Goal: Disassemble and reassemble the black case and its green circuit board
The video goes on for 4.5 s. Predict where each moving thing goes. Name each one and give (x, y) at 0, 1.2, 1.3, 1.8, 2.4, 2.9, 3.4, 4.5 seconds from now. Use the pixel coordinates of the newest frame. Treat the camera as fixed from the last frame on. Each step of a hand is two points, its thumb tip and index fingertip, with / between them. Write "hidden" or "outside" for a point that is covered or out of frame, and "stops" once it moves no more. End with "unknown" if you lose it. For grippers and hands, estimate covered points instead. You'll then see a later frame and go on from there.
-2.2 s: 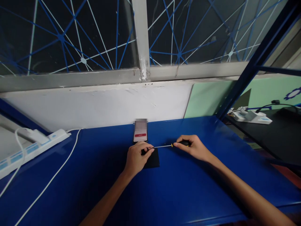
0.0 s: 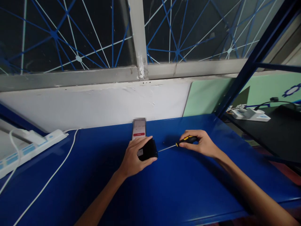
black and yellow screwdriver: (179, 144) (176, 151) stops
small black case: (148, 150) (148, 155) stops
left hand: (155, 157)/(152, 137) (155, 163)/(158, 146) stops
right hand: (180, 145)/(181, 143) (178, 151)/(180, 154) (177, 149)/(181, 155) (178, 150)/(182, 156) (176, 149)/(181, 156) (177, 152)/(182, 157) (177, 155)/(180, 156) (176, 152)/(181, 157)

